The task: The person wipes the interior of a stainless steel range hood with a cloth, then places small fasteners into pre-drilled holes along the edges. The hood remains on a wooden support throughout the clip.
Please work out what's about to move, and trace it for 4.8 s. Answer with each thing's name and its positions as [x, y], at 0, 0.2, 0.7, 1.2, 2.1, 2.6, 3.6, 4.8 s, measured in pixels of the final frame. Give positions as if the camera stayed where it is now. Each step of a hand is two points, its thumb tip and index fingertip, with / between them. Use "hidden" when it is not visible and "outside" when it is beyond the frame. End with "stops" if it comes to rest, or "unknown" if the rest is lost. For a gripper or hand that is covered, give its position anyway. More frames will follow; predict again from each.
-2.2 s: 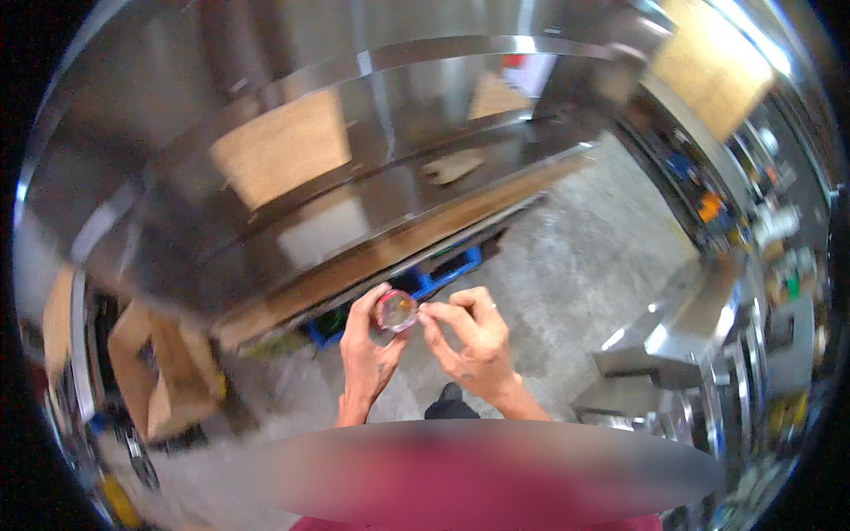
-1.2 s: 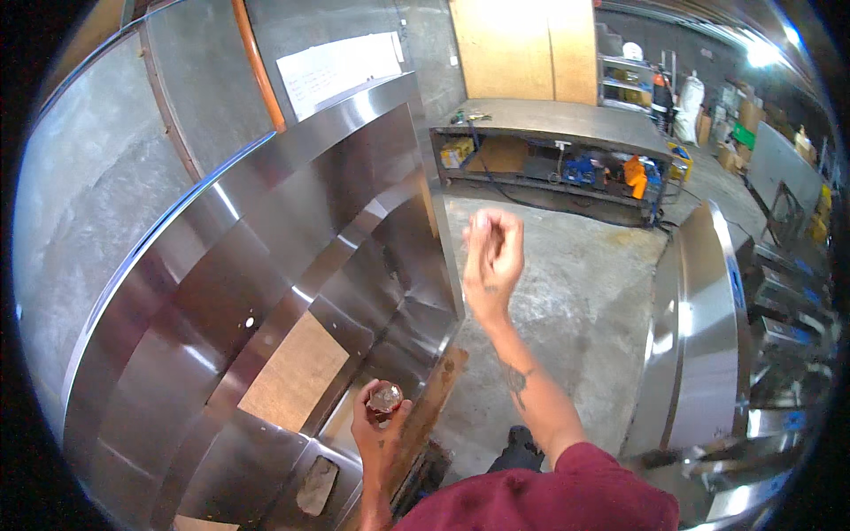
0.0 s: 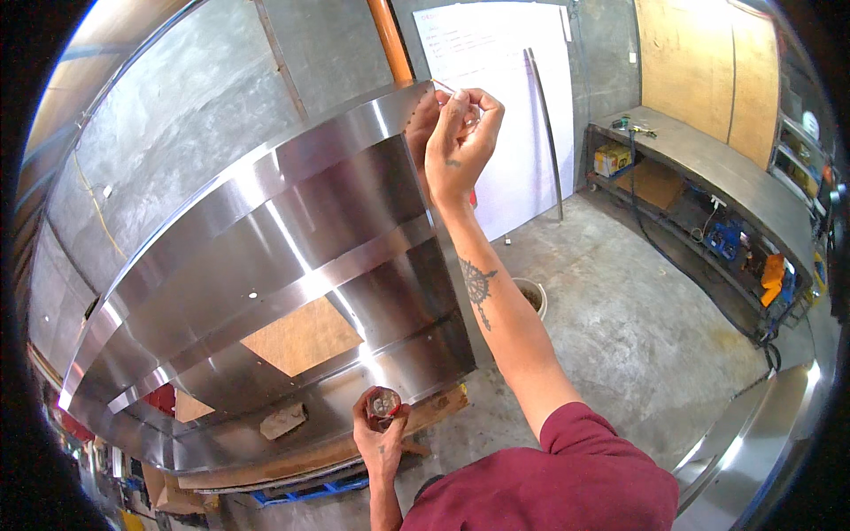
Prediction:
small clear plastic cup with red trim: [382, 405] [387, 406] [388, 405] [388, 406] [391, 402] [393, 398] stops
thin applicator stick: [445, 88] [443, 88] [436, 95] [434, 97] [427, 109] [424, 111] [416, 122] [415, 129]
left hand: [406, 409]/[373, 390] [409, 409]/[375, 391] [412, 407]/[380, 390] [411, 409]/[379, 391] [416, 405]/[383, 388] [416, 402]/[385, 384] stops
right hand: [455, 97]/[462, 95] [453, 97]/[459, 96] [448, 106]/[455, 103] [441, 104]/[449, 105] [431, 118]/[443, 113] [432, 118]/[443, 114] [425, 126]/[434, 123] [422, 134]/[434, 133]

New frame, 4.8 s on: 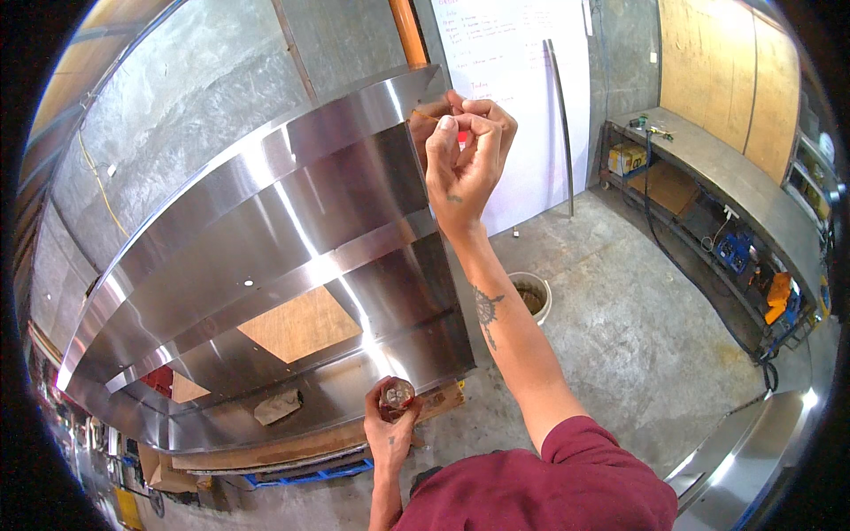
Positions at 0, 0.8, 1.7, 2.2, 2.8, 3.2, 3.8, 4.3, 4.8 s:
small clear plastic cup with red trim: [396, 396] [399, 394] [400, 394] [397, 389] [387, 335] [376, 336] [367, 357] stops
thin applicator stick: [430, 117] [433, 124] [426, 124] [443, 147] [388, 326] [370, 310] [442, 121] [443, 109] [438, 115]
left hand: [419, 401]/[387, 380] [421, 401]/[390, 380] [424, 400]/[394, 380] [422, 396]/[391, 376] [406, 351]/[378, 315] [389, 349]/[370, 314] [379, 370]/[362, 337] stops
right hand: [438, 124]/[451, 123] [440, 125]/[452, 124] [433, 128]/[446, 127] [462, 154]/[469, 148] [401, 339]/[395, 326] [387, 320]/[381, 313] [441, 139]/[450, 130] [446, 127]/[455, 119] [438, 134]/[453, 128]

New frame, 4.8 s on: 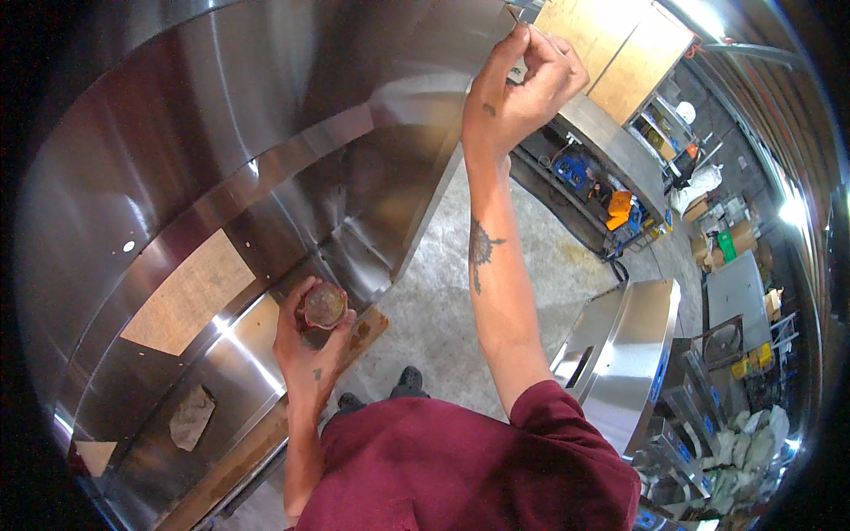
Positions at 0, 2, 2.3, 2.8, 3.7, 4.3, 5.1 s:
small clear plastic cup with red trim: [323, 307] [295, 358] [297, 352] [297, 358] [303, 359] [306, 357] [334, 341]
thin applicator stick: [515, 16] [386, 296] [386, 291] [385, 293] [385, 291] [385, 290] [396, 321]
left hand: [348, 316]/[307, 281] [318, 362]/[284, 334] [319, 359]/[285, 331] [321, 364]/[286, 336] [327, 366]/[291, 336] [330, 364]/[295, 334] [352, 353]/[327, 322]
right hand: [511, 31]/[521, 32] [400, 300]/[400, 301] [397, 296]/[398, 298] [398, 295]/[398, 297] [398, 296]/[398, 297] [397, 296]/[395, 297] [394, 333]/[397, 328]

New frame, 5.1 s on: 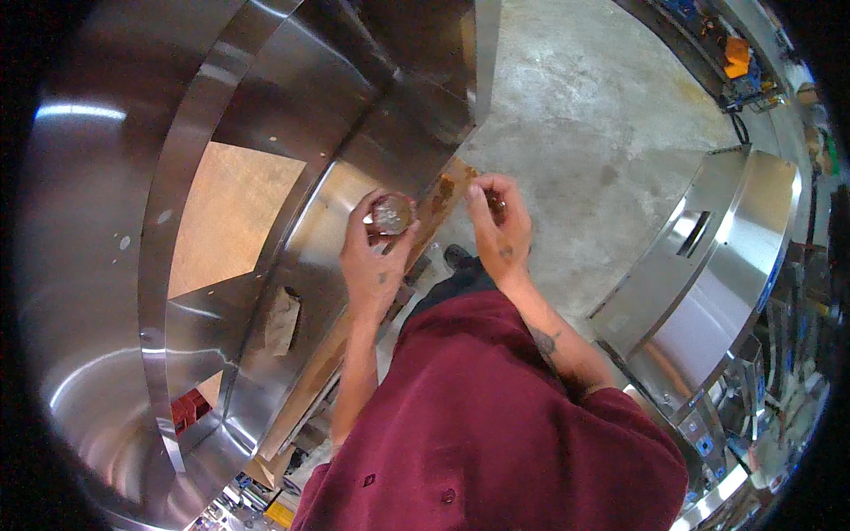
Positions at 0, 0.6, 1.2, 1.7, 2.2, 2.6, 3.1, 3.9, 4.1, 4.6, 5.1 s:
small clear plastic cup with red trim: [390, 215] [415, 211] [400, 220] [402, 217] [404, 215] stops
thin applicator stick: [470, 177] [433, 201] [470, 138] [468, 134] [469, 134] [472, 132] stops
left hand: [414, 226]/[378, 192] [430, 227]/[400, 184] [424, 230]/[391, 195] unknown
right hand: [468, 193]/[472, 185] [449, 217]/[456, 199] [483, 137]/[480, 141] [481, 137]/[478, 140] [479, 136]/[477, 139] [483, 134]/[481, 136] stops

